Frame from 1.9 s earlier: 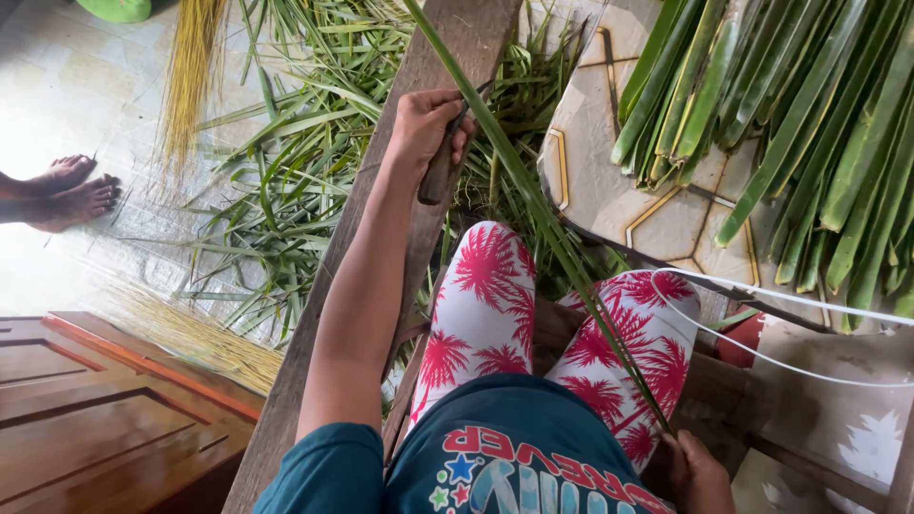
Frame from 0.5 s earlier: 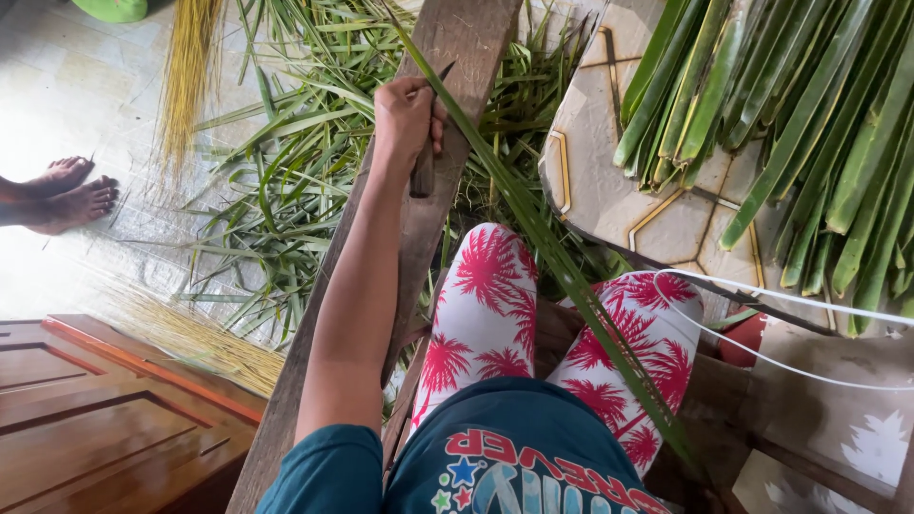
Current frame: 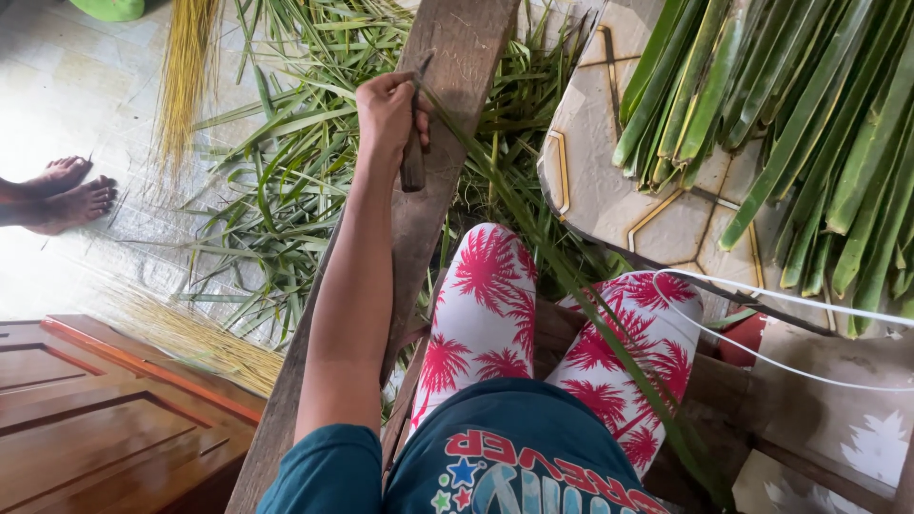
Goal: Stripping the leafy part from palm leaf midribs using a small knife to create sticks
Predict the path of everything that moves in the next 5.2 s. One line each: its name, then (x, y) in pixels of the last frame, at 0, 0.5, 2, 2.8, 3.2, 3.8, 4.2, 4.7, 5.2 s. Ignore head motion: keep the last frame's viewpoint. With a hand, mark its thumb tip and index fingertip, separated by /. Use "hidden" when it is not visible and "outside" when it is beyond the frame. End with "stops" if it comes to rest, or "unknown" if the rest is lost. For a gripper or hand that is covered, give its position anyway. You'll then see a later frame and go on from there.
small knife with wooden handle: (414, 128) (415, 133) (493, 175) (489, 156) (482, 167) (492, 173) (488, 172) (486, 169) (480, 164)
palm leaf midrib: (550, 257) (606, 271) (521, 148) (510, 126) (508, 125) (514, 92) (519, 85) (515, 77) (504, 74)
left hand: (407, 84)/(420, 80) (415, 89)/(415, 71) (527, 159)/(518, 169) (517, 145)/(511, 149) (505, 127)/(513, 125) (517, 140)/(523, 133) (516, 137)/(522, 130) (513, 134)/(520, 128) (507, 127)/(514, 122)

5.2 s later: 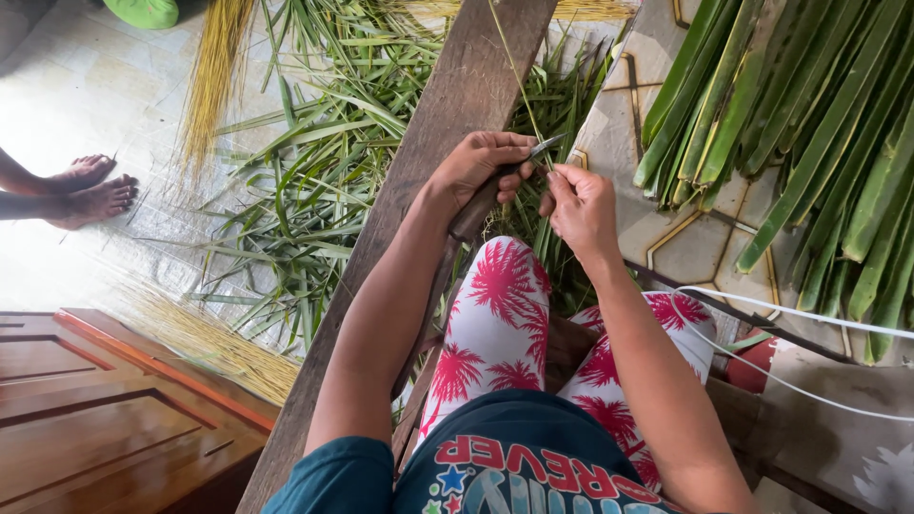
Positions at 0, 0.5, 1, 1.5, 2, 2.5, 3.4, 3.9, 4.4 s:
small knife with wooden handle: (497, 183) (482, 171) stops
palm leaf midrib: (524, 97) (509, 102) (511, 104) (513, 110) (518, 124) (526, 139) (539, 171) (542, 174) (542, 186)
left hand: (525, 148)/(532, 143) (506, 136)/(515, 128) (503, 134)/(515, 124) (506, 136)/(515, 126) (502, 136)/(513, 126) (505, 138)/(515, 129) (511, 141)/(521, 133) (506, 136)/(516, 128) (505, 135)/(514, 127)
right hand: (554, 177)/(540, 171) (548, 182)/(536, 176) (550, 192)/(537, 185) (556, 210)/(541, 203) (559, 244)/(543, 240) (594, 306)/(578, 299) (559, 225)/(546, 219) (583, 286)/(569, 281) (570, 251)/(560, 248)

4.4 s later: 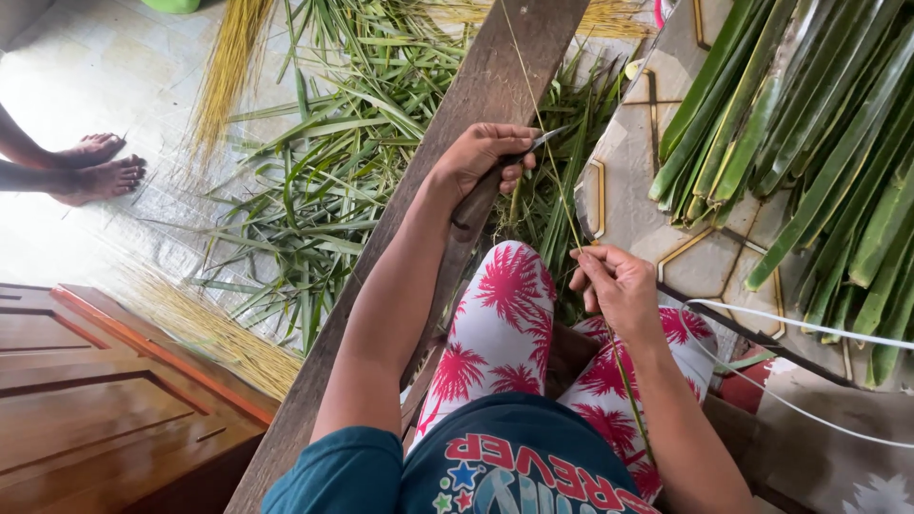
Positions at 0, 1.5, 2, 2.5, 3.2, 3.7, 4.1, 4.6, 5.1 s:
palm leaf midrib: (560, 193) (559, 198) (558, 199) (556, 212) (559, 226) (563, 241) (573, 250) (584, 265) (588, 272)
right hand: (583, 257)/(573, 254) (586, 253)/(574, 251) (585, 282)/(575, 283) (586, 310)/(576, 313) (603, 353)/(592, 351) (612, 378)/(599, 379) (635, 422)/(628, 414) (668, 461)/(657, 461) (670, 469)/(657, 467)

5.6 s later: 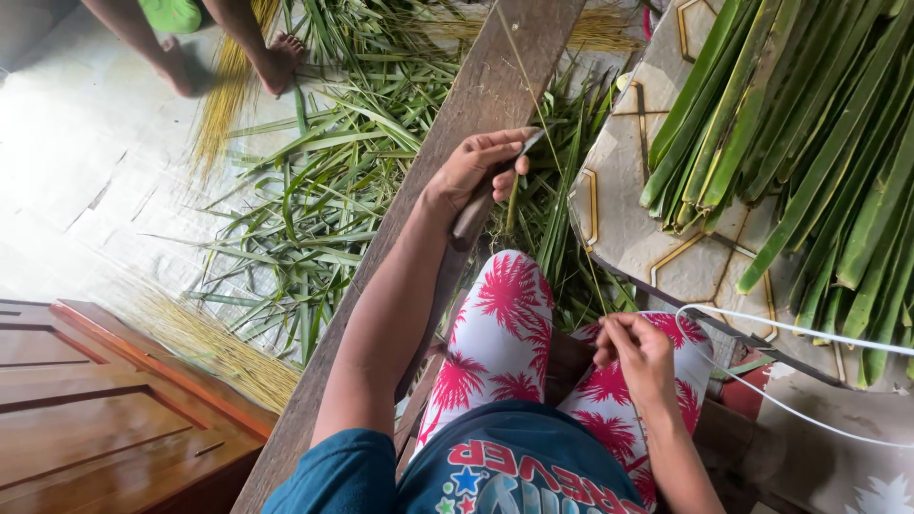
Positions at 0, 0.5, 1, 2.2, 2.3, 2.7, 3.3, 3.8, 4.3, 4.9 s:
small knife with wooden handle: (494, 181) (507, 183) (511, 190) (512, 194) (513, 194) (507, 180) (517, 189) (522, 196) (527, 197) (529, 212)
palm leaf midrib: (574, 221) (572, 221) (572, 223) (572, 222) (572, 222) (600, 229) (574, 222) (570, 221) (572, 205) (574, 178)
left hand: (515, 144)/(531, 130) (532, 150)/(543, 140) (537, 155)/(542, 152) (539, 160)/(545, 158) (539, 162)/(544, 157) (521, 139)/(531, 130) (539, 158)/(550, 146) (547, 167)/(554, 165) (552, 172)/(562, 169) (558, 190)/(570, 183)
right hand: (609, 325)/(599, 324) (602, 308)/(596, 307) (601, 308)/(596, 304) (598, 305)/(596, 300) (600, 305)/(597, 301) (611, 302)/(610, 297) (601, 307)/(600, 300) (593, 292)/(585, 285) (580, 207)/(575, 206) (588, 190)/(585, 194)

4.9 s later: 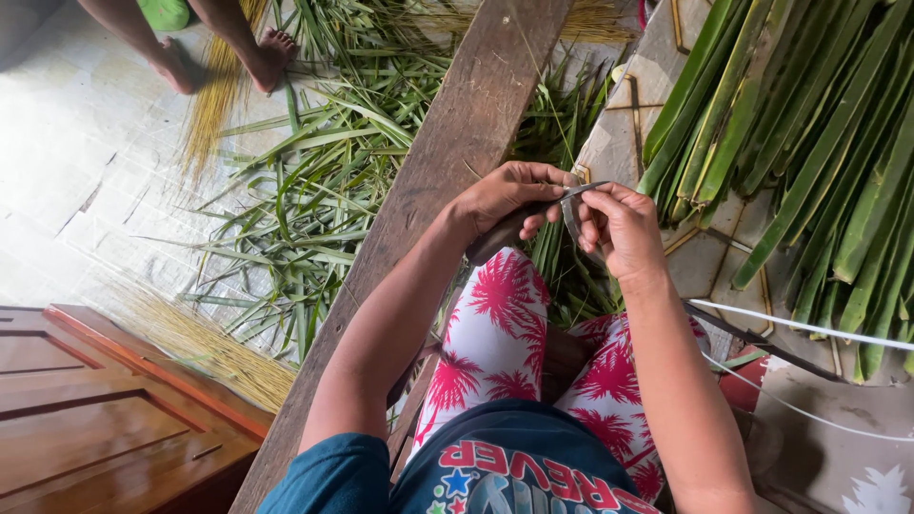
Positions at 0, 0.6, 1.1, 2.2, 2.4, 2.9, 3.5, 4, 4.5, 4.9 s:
small knife with wooden handle: (528, 213) (530, 207) (503, 186) (450, 149) (434, 142) (397, 132) (406, 147) (486, 180) (479, 172) (464, 154)
palm leaf midrib: (574, 178) (573, 171) (562, 184) (542, 183) (537, 180) (530, 181) (549, 167) (552, 175) stops
left hand: (557, 190)/(569, 184) (557, 184)/(565, 177) (533, 153)/(541, 144) (458, 102)/(465, 92) (442, 97)/(450, 86) (392, 85)/(397, 73) (412, 100)/(419, 72) (509, 150)/(525, 137) (497, 132)/(505, 120) (468, 115)/(478, 99)
right hand: (588, 190)/(585, 194) (584, 193)/(580, 196) (579, 198)/(577, 202) (568, 208)/(569, 214) (569, 210)/(570, 216) (568, 212)/(567, 217) (576, 201)/(575, 206) (576, 200)/(576, 203) (578, 207)/(576, 208) (578, 212)/(577, 213)

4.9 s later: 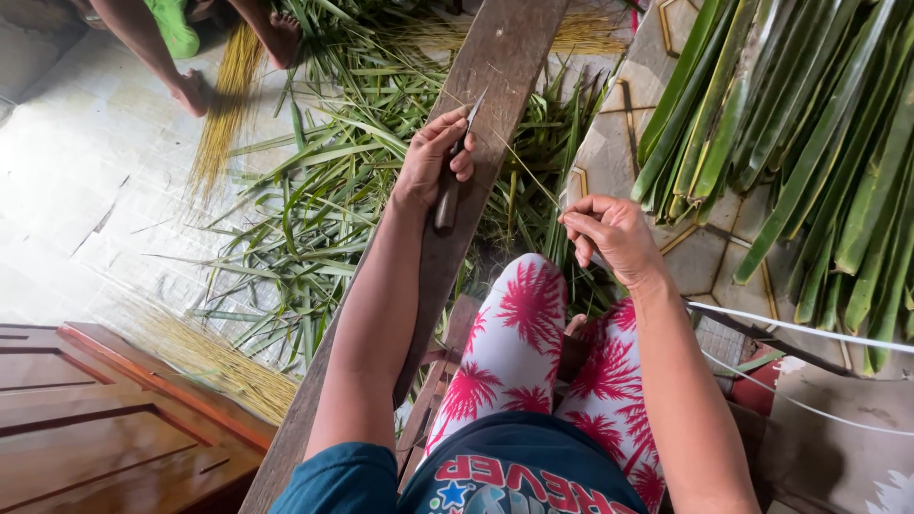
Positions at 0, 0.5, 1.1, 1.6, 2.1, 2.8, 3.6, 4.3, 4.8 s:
small knife with wooden handle: (456, 163) (458, 166) (497, 192) (515, 209) (514, 206) (511, 205) (509, 200) (489, 214) (495, 219)
palm leaf midrib: (538, 186) (543, 178) (549, 164) (548, 165) (547, 163) (560, 191) (555, 183) (541, 216) (546, 199)
left hand: (458, 124)/(467, 109) (466, 127)/(478, 115) (518, 159)/(535, 147) (541, 183)/(550, 181) (538, 177)/(544, 173) (536, 171)/(546, 170) (534, 167)/(538, 163) (510, 175)/(512, 173) (521, 181)/(526, 175)
right hand: (566, 215)/(565, 216) (569, 211)/(568, 213) (572, 207)/(570, 207) (571, 204)/(569, 205) (570, 210)/(567, 212) (485, 395)/(485, 400) (595, 243)/(593, 215) (576, 268)/(557, 266) (574, 238)/(558, 237)

